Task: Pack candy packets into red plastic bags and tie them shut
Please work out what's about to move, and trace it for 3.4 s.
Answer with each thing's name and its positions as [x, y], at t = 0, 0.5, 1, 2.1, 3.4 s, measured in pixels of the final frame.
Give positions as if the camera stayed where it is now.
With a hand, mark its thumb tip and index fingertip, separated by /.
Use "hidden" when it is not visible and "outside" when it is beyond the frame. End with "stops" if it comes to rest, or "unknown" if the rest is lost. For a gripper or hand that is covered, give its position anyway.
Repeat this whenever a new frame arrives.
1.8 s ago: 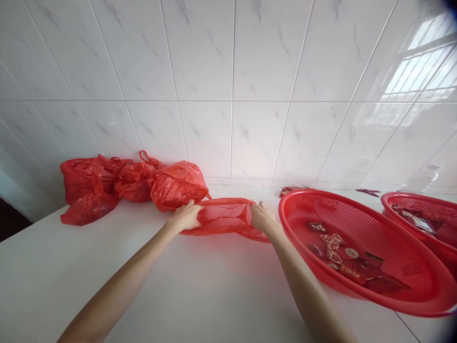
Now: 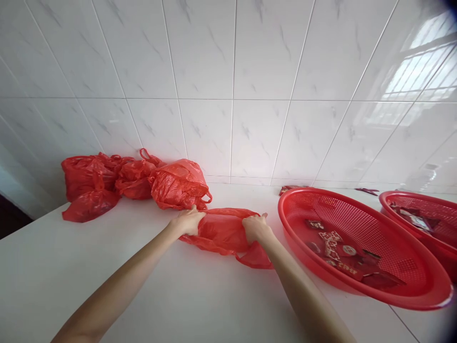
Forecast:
empty red plastic bag: [224, 233] [227, 236] [225, 232] [235, 238] [227, 221]
left hand: [197, 237]/[205, 222] [211, 226]/[216, 232] [199, 242]/[210, 227] [226, 235]/[232, 229] [204, 214]/[216, 195]
right hand: [252, 244]/[246, 232] [252, 232]/[246, 227] [252, 234]/[246, 228] [254, 232]/[248, 224] [255, 214]/[253, 213]

